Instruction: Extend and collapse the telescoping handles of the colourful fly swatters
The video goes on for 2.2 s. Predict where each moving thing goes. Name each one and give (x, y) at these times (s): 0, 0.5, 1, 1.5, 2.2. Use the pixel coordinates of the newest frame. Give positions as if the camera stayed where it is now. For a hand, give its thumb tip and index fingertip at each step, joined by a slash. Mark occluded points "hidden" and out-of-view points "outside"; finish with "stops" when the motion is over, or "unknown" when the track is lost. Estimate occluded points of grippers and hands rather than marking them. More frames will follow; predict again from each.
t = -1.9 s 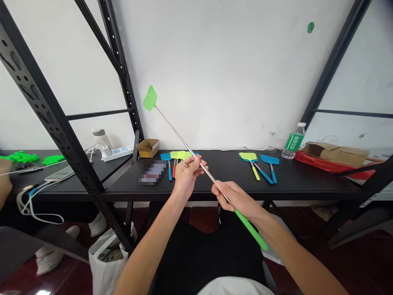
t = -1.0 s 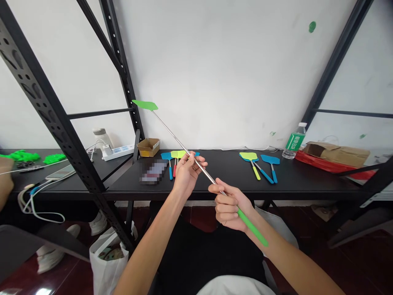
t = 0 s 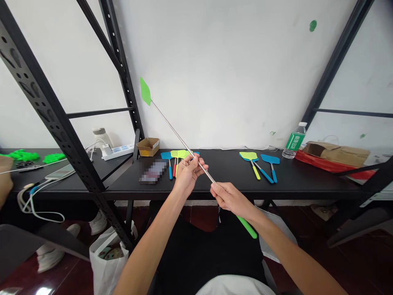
left hand: (200, 156)/(199, 158) (212, 164)/(213, 157) (209, 162)/(207, 161) (212, 164)/(212, 162) (207, 160)/(204, 162)
right hand: (213, 183)/(216, 197) (221, 177)/(224, 191) (214, 181)/(216, 194) (221, 175)/(224, 187) (218, 182)/(223, 194)

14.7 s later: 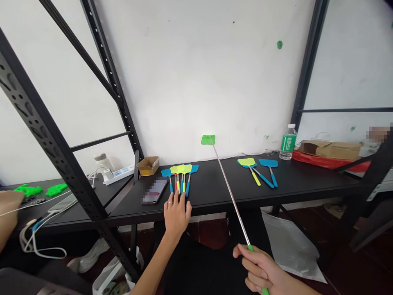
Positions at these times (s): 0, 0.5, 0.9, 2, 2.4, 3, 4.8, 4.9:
green telescopic fly swatter: (236, 208) (236, 207) (237, 206) (236, 219) (234, 211) (246, 197) hidden hidden
right hand: (241, 244)/(236, 256) (243, 243)/(236, 256) (241, 242)/(239, 257) (238, 242)/(234, 256) (240, 245)/(234, 247) (252, 260)/(258, 275) unknown

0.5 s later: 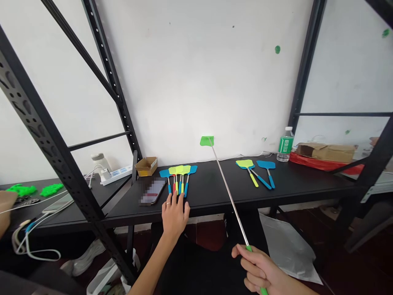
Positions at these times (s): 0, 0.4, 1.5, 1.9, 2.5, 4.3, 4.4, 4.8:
green telescopic fly swatter: (235, 208) (235, 208) (234, 220) (233, 213) (244, 198) hidden hidden (236, 220)
right hand: (240, 244)/(234, 257) (238, 244)/(236, 258) (236, 243)/(232, 258) (238, 246)/(232, 249) (250, 261)/(256, 276) unknown

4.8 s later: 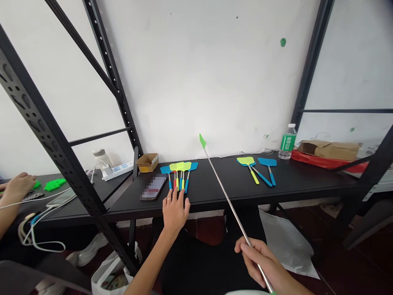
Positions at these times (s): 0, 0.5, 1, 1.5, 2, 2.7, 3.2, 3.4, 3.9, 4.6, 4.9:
green telescopic fly swatter: (236, 216) (248, 213) (251, 215) (257, 216) (251, 213) (248, 208) (238, 188) (234, 182) (226, 167) (223, 163) (222, 162)
right hand: (242, 240)/(236, 252) (253, 230)/(249, 240) (257, 232)/(254, 239) (261, 228)/(256, 226) (244, 207)/(241, 208) (239, 199)/(237, 198) (232, 186)/(230, 185) (229, 181)/(227, 180) (223, 168)/(222, 167) (220, 165)/(220, 165) (219, 164)/(218, 163)

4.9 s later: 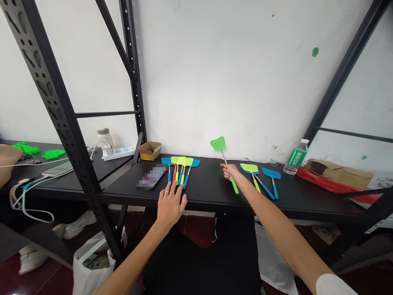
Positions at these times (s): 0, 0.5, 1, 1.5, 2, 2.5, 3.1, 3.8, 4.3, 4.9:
green telescopic fly swatter: (226, 164) (225, 172) (216, 171) (223, 172) (230, 171) (232, 172) (274, 192) (296, 192) (282, 185) (253, 180)
left hand: (184, 195)/(184, 186) (184, 196)/(184, 186) (227, 208)/(226, 196) (231, 189)/(232, 195) (234, 187)/(238, 192) (239, 197)/(245, 205) (224, 219)/(226, 217) (235, 217)/(231, 215) (245, 210)/(242, 208) (221, 200)/(220, 198)
right hand: (223, 166)/(221, 164) (219, 170)/(218, 170) (212, 167)/(209, 168) (220, 172)/(212, 179) (230, 177)/(230, 186) (230, 176)/(224, 176) (313, 164)/(315, 174) (326, 165)/(325, 188) (296, 162)/(289, 188) (269, 164)/(259, 162)

